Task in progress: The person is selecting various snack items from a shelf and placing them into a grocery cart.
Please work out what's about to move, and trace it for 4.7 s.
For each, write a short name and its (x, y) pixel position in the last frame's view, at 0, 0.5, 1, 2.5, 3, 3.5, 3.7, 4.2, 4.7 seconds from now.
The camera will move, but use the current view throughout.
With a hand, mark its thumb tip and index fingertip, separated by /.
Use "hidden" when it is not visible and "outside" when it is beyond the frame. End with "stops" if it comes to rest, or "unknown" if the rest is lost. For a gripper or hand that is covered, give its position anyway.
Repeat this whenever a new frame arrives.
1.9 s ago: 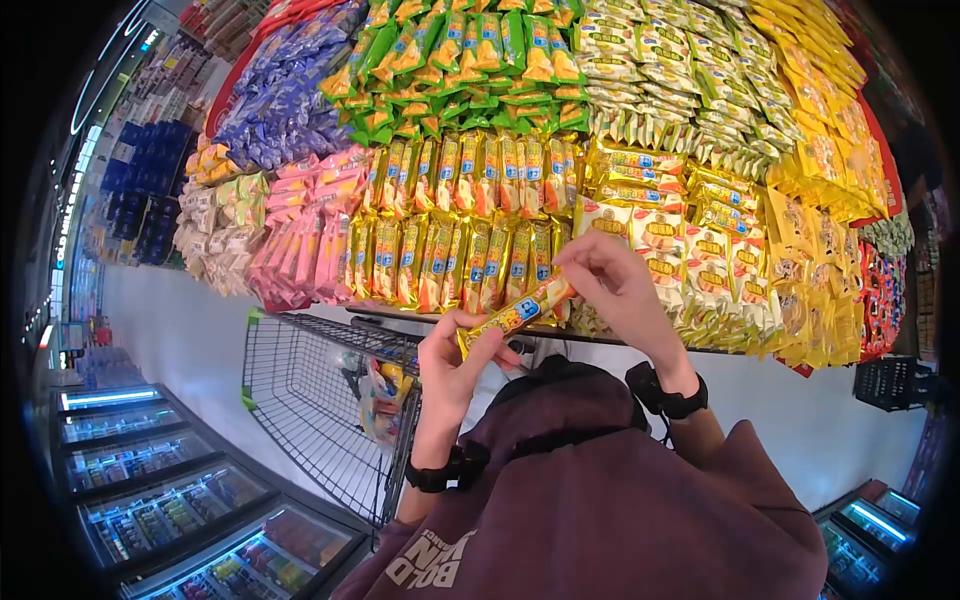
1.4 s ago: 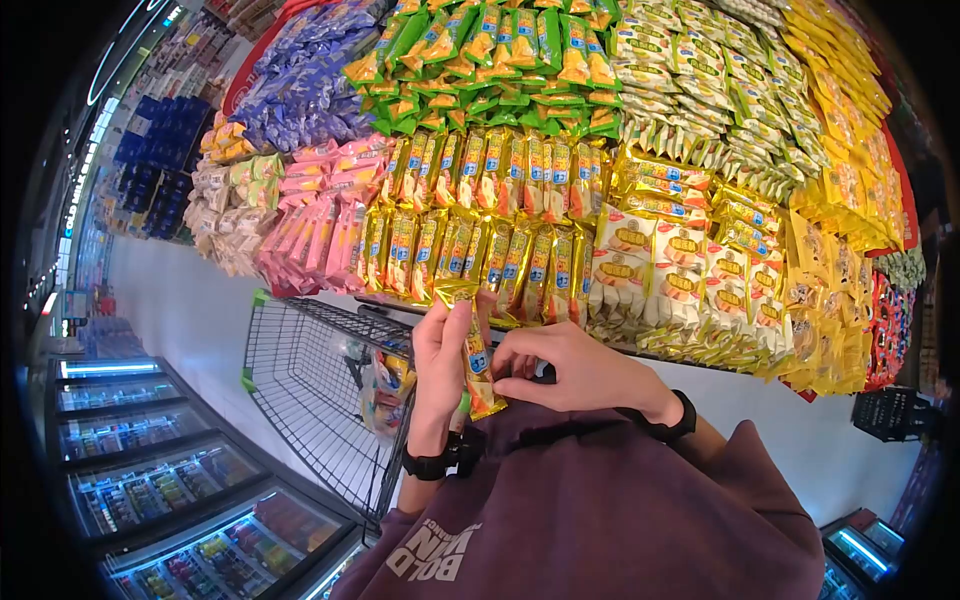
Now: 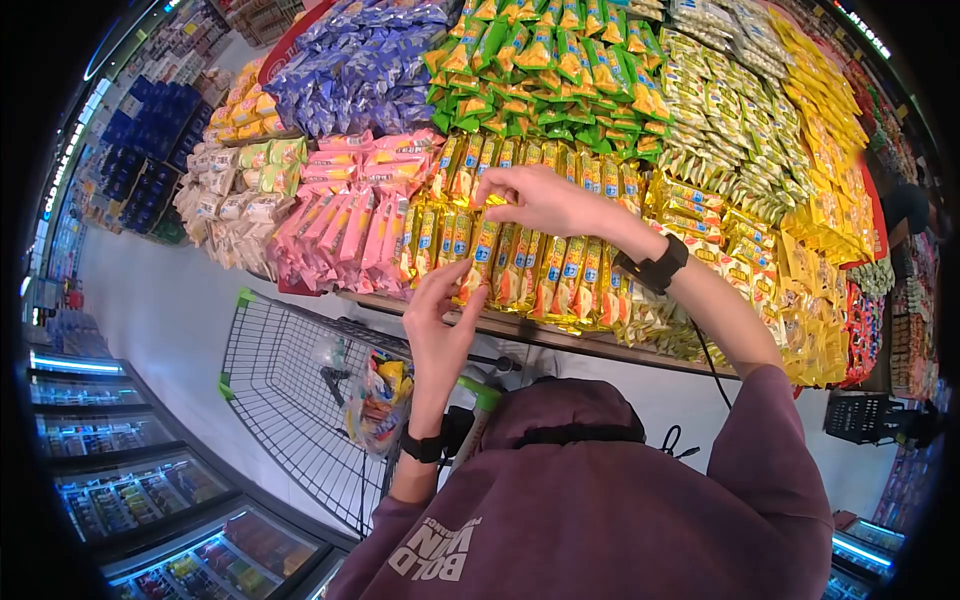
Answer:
left hand: (480, 291)/(467, 259) (492, 287)/(485, 258) (491, 283)/(488, 259) (473, 294)/(473, 267) (496, 292)/(493, 272) (523, 308)/(524, 279) (519, 305)/(523, 278) (517, 307)/(523, 280) (523, 312)/(521, 273)
right hand: (487, 217)/(479, 199) (502, 220)/(495, 208) (515, 198)/(519, 186) (534, 246)/(518, 243) (543, 244)/(517, 247) (544, 241)/(528, 240) (548, 222)/(535, 219) (535, 225)/(528, 220) (577, 230)/(571, 219)

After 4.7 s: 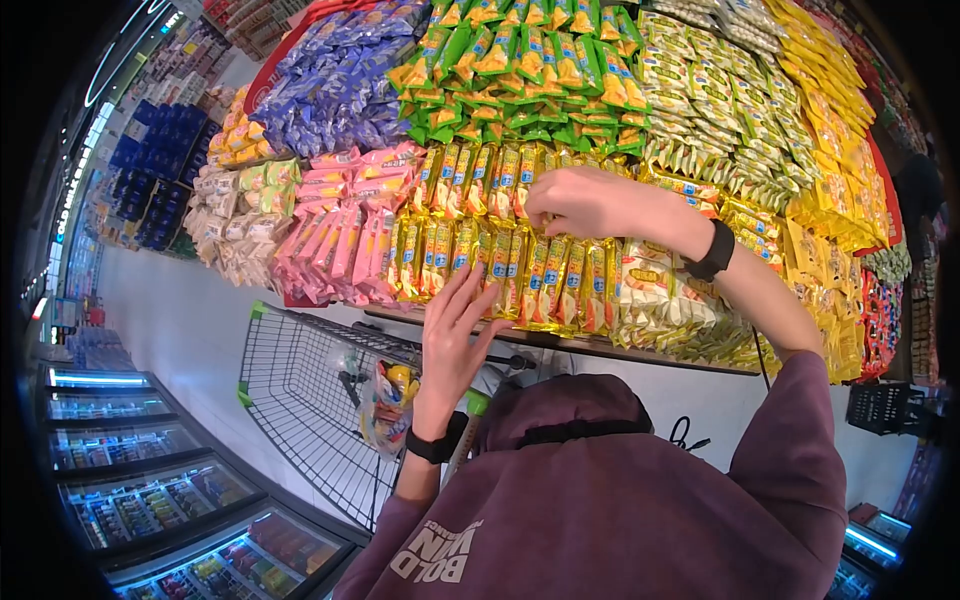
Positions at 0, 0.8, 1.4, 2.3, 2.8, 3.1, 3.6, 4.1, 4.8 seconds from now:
left hand: (502, 322)/(496, 284) (528, 334)/(533, 308) (525, 323)/(533, 306) (551, 334)/(557, 299) (601, 345)/(610, 314) (596, 338)/(599, 320) (597, 341)/(598, 316) (603, 338)/(603, 310) (604, 335)/(605, 308)
right hand: (553, 235)/(546, 224) (541, 222)/(542, 223) (567, 249)/(551, 239) (575, 255)/(564, 256) (617, 255)/(602, 257) (615, 255)/(600, 252) (630, 261)/(619, 248) (629, 272)/(623, 253) (613, 274)/(604, 259)

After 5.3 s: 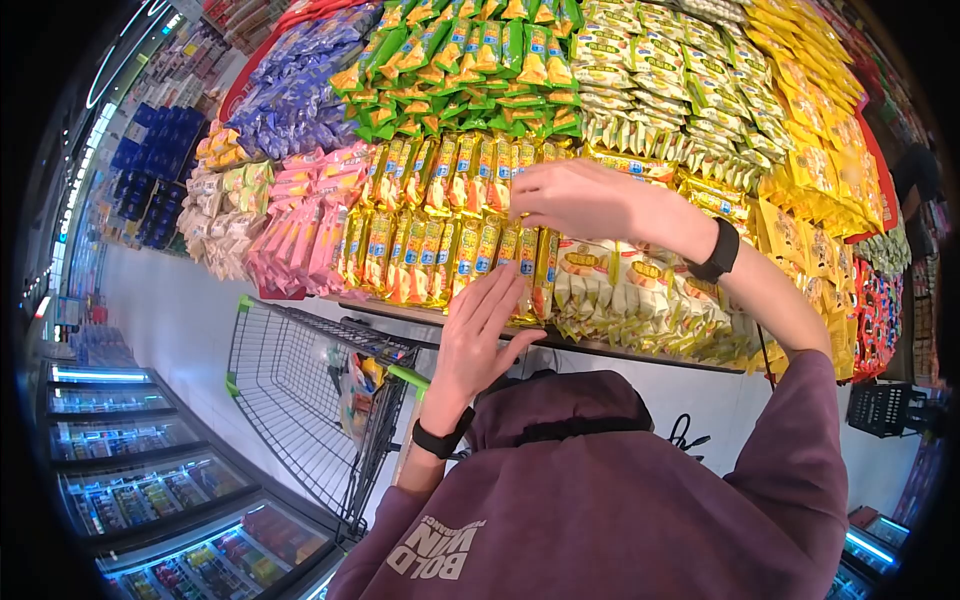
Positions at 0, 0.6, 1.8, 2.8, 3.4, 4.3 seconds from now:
left hand: (534, 329)/(521, 278) (508, 304)/(499, 276) (481, 321)/(478, 284) (491, 323)/(492, 294) (380, 240)/(363, 223) (381, 184)/(376, 165)
right hand: (537, 225)/(524, 216) (536, 205)/(519, 192) (456, 168)/(447, 169) (423, 170)/(427, 167) (421, 174)/(425, 168) (424, 163)/(416, 163)

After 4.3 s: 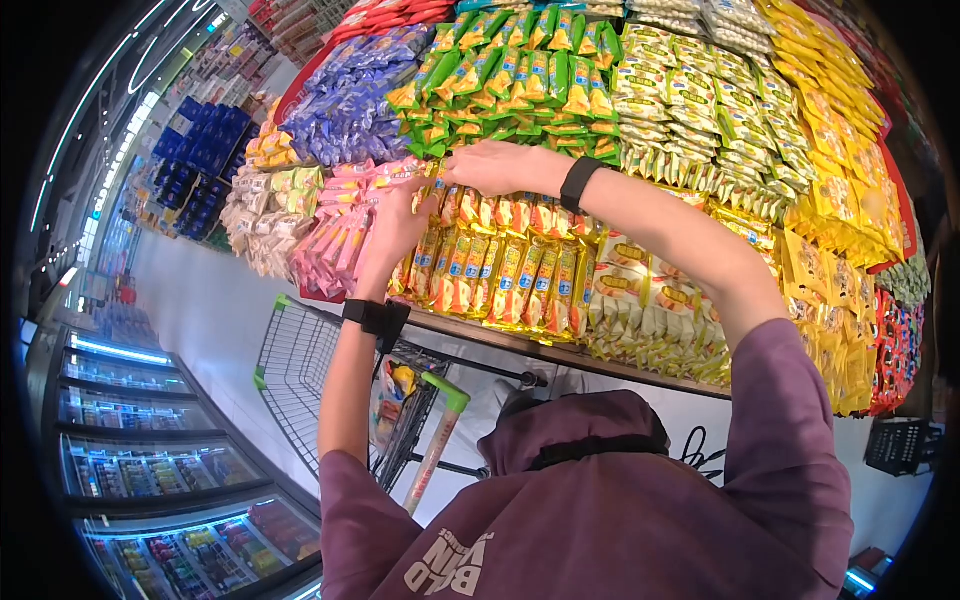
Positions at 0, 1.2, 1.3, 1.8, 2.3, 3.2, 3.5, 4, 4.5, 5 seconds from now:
left hand: (431, 199)/(427, 180) (426, 192)/(419, 177) (425, 191)/(417, 177) (429, 197)/(422, 190) (436, 203)/(424, 192) (456, 365)/(460, 359) (383, 301)/(383, 289) (419, 187)/(411, 185) (431, 192)/(415, 175) (430, 187)/(419, 179)
right hand: (473, 182)/(465, 181) (470, 185)/(466, 183) (468, 186)/(465, 183) (471, 186)/(464, 183) (541, 203)/(518, 197) (536, 418)/(504, 406) (501, 417)/(484, 409) (544, 408)/(535, 393) (589, 405)/(563, 387) (534, 390)/(508, 375)

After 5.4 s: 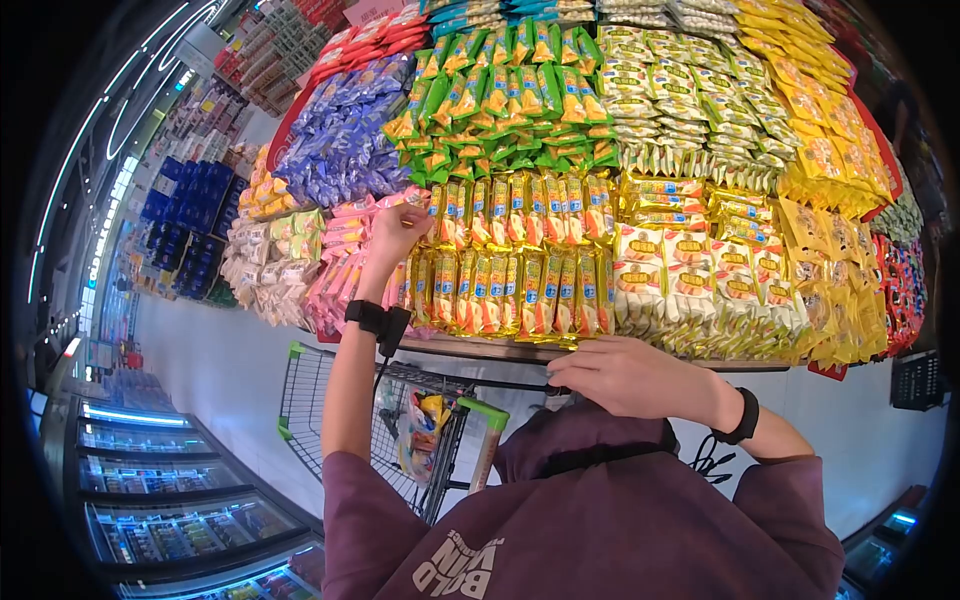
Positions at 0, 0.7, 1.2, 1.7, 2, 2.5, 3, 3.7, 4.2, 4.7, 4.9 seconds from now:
left hand: (429, 219)/(424, 214) (428, 229)/(421, 222) (431, 241)/(425, 229) (411, 272)/(408, 264) (400, 269)/(399, 263) (395, 247)/(389, 247) (424, 236)/(412, 224) (428, 234)/(417, 228) (436, 235)/(422, 229) stops
right hand: (587, 391)/(563, 381) (608, 384)/(588, 378) (623, 393)/(598, 391) (579, 362)/(550, 359) (424, 211)/(412, 213) (421, 207)/(414, 205) (429, 206)/(419, 203) (427, 204)/(424, 201) (426, 202)/(423, 200) stops

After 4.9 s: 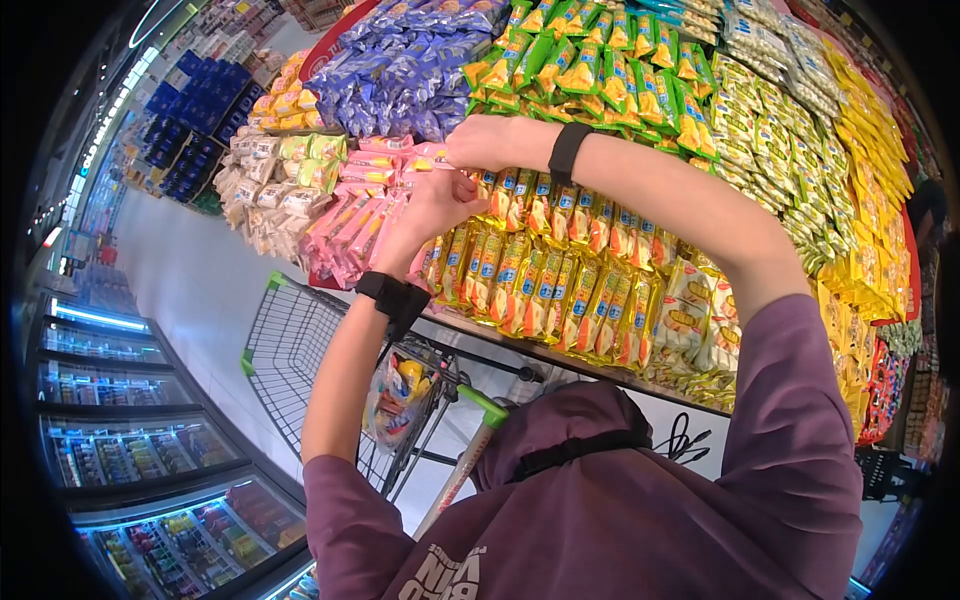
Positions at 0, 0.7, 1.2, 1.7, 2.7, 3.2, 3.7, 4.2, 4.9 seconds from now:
clear plastic bag of assorted snacks: (391, 417) (391, 417) (391, 417) (391, 417) (375, 411) stops
left hand: (482, 204)/(470, 189) (482, 203)/(465, 192) (480, 198)/(464, 186) (343, 345)/(338, 336) (380, 419)/(361, 415) (344, 413)/(341, 405) (343, 417)/(344, 409) (342, 419)/(345, 410) (346, 425)/(348, 417)
right hand: (473, 163)/(472, 159) (476, 166)/(475, 160) (476, 172)/(476, 166) (372, 289)/(366, 276) (399, 413)/(402, 411) (365, 407)/(380, 408) (378, 410)/(385, 404) (373, 420)/(372, 409) (380, 422)/(374, 417)

